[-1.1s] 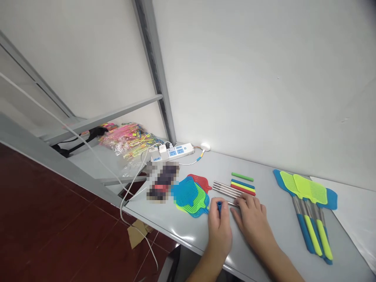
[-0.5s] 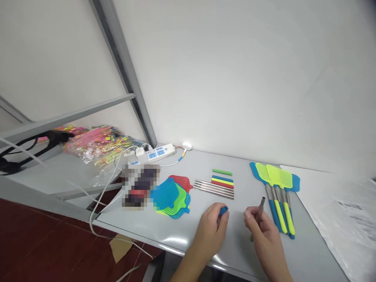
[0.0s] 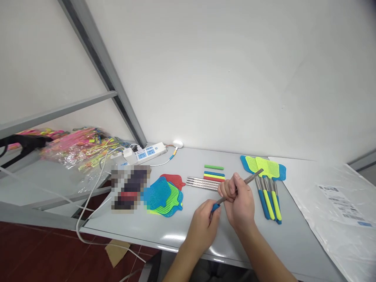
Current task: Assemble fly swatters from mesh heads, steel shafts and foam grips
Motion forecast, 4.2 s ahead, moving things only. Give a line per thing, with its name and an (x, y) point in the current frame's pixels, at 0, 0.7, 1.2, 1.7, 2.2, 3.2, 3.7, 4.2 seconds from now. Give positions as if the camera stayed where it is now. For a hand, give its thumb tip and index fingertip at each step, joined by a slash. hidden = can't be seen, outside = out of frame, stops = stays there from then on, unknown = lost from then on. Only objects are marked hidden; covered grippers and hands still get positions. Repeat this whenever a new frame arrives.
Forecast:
blue foam grip: (214, 208) hidden hidden hidden hidden hidden (215, 208) (227, 209)
telescopic steel shaft: (240, 186) (220, 197) (219, 197) (217, 193) (213, 192) (211, 192) (235, 199) (253, 189)
left hand: (219, 208)/(222, 211) (216, 207)/(222, 200) (216, 209)/(220, 197) (215, 207)/(220, 195) (213, 208)/(218, 194) (214, 209)/(218, 196) (217, 209)/(221, 206) (219, 217)/(220, 223)
right hand: (236, 173)/(235, 195) (208, 189)/(206, 202) (208, 185)/(209, 204) (206, 182)/(206, 198) (202, 184)/(204, 198) (200, 185)/(204, 199) (226, 185)/(223, 202) (251, 172)/(248, 185)

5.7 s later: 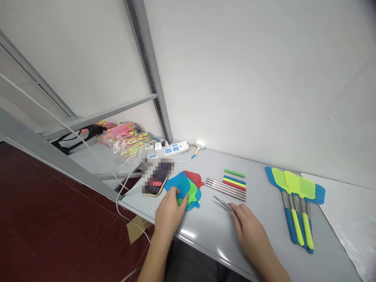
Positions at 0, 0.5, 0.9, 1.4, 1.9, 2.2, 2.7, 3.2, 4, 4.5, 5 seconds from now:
blue foam grip: hidden (229, 214) (242, 219) (260, 226) (282, 234) (273, 225) hidden hidden hidden (253, 223) (250, 223)
telescopic steel shaft: (223, 204) (216, 204) (185, 173) (192, 156) (290, 197) (274, 190) (250, 208) (237, 212) (240, 212) (236, 207) (235, 206)
blue mesh swatter head: (178, 185) (182, 186) (178, 187) (185, 175) (262, 209) (250, 205) (207, 174) (219, 182) (224, 186) (215, 178) (215, 172)
left hand: (186, 195)/(180, 195) (187, 195)/(181, 193) (182, 203)/(178, 199) (191, 215)/(183, 197) (192, 193)/(189, 183) (226, 197)/(230, 200) (209, 180)/(213, 176) (222, 189)/(228, 188) (233, 195)/(235, 193) (222, 188)/(225, 186) (223, 184)/(225, 183)
right hand: (233, 214)/(229, 207) (223, 209)/(219, 206) (183, 181)/(193, 180) (188, 165)/(194, 168) (271, 197)/(270, 204) (261, 193)/(258, 196) (248, 213)/(243, 206) (240, 217)/(236, 218) (241, 216)/(236, 215) (243, 218)/(244, 219) (245, 221)/(245, 235)

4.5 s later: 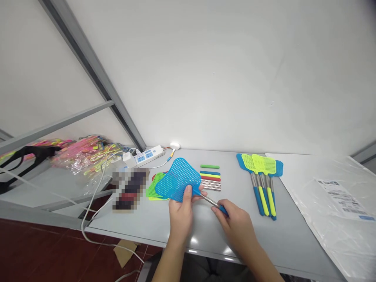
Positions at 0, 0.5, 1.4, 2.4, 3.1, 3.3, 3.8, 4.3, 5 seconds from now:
blue foam grip: (226, 211) (220, 213) hidden hidden (282, 234) (302, 239) (301, 239) (311, 230) hidden
telescopic steel shaft: (210, 201) (207, 201) (209, 202) (188, 202) (205, 199) (205, 200) (207, 194) (201, 186) (193, 187)
blue mesh swatter head: (179, 179) (178, 174) (188, 178) (123, 174) (142, 172) (113, 165) (117, 150) (97, 139) (103, 155)
left hand: (190, 187)/(194, 184) (189, 183)/(193, 182) (201, 193)/(208, 193) (151, 183)/(157, 185) (178, 187)/(186, 189) (151, 175)/(158, 178) (200, 186)/(210, 191) (181, 173)/(189, 176) (163, 173)/(173, 174)
right hand: (216, 210)/(218, 211) (215, 212)/(218, 225) (211, 208)/(209, 215) (223, 217)/(236, 231) (226, 209)/(232, 220) (239, 212)/(248, 224) (238, 208)/(244, 219) (249, 206)/(254, 217) (271, 212)/(272, 213)

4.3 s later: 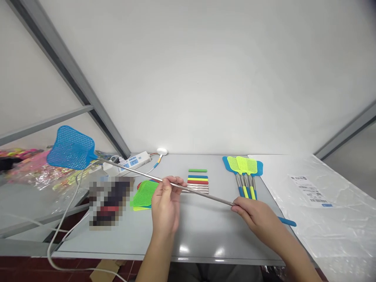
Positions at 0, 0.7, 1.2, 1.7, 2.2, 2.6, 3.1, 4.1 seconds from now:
blue foam grip: (285, 221) hidden hidden hidden hidden (367, 243) outside hidden
telescopic steel shaft: (188, 190) (181, 192) (193, 195) (198, 188) (202, 192) (225, 211) (267, 264) outside
blue mesh swatter head: (72, 148) (79, 166) (80, 179) (79, 179) (82, 183) (103, 201) (95, 266) outside
left hand: (167, 179)/(175, 181) (148, 181)/(160, 181) (143, 183)/(154, 185) (138, 179)/(149, 181) (143, 182)/(154, 180) (173, 200)/(182, 197) (139, 233)/(156, 227) outside/(190, 261)
right hand: (234, 205)/(239, 215) (254, 209)/(255, 210) (272, 206)/(273, 204) (282, 196)/(281, 194) unknown

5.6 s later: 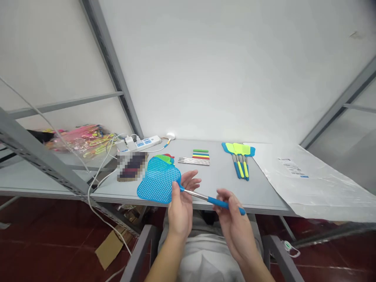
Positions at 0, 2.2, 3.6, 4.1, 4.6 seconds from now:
blue foam grip: (226, 206) (240, 158) hidden hidden hidden
telescopic steel shaft: (196, 195) (239, 153) hidden (238, 155) (238, 155)
blue mesh swatter head: (159, 180) (237, 143) (235, 147) stops
right hand: (230, 196)/(221, 192) (236, 155)/(235, 156) (196, 151)/(197, 154) (196, 152)/(198, 155) (198, 147)/(198, 147)

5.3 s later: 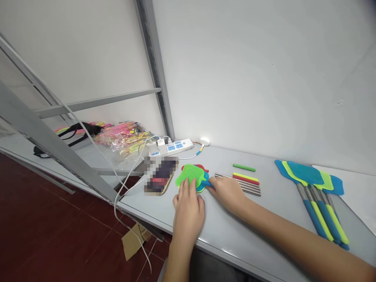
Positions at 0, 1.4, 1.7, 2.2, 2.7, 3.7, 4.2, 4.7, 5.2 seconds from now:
blue foam grip: (209, 184) (263, 226) (266, 224) (267, 221) (266, 221) (277, 225) (280, 233) (286, 243) (260, 221)
blue mesh swatter head: (200, 183) (234, 205) (235, 203) (233, 203) (229, 203) (226, 205) stops
telescopic steel shaft: (241, 180) (241, 180) (241, 180) (241, 180) (241, 180) (237, 180) (239, 177) (240, 178) (314, 188)
left hand: (196, 196)/(195, 181) (240, 219)/(237, 199) (240, 217)/(236, 198) (239, 217)/(237, 200) (239, 217)/(237, 202) (287, 250)/(276, 227) (284, 241)/(274, 230) (300, 259)/(289, 246) (276, 226)/(265, 218)
right hand: (209, 186)/(214, 188) (273, 231)/(265, 224) (277, 232)/(267, 226) (278, 226)/(267, 218) (273, 224)/(265, 218) (218, 171)/(219, 172) (221, 165)/(221, 168) (217, 164)/(220, 164) (355, 148)/(335, 168)

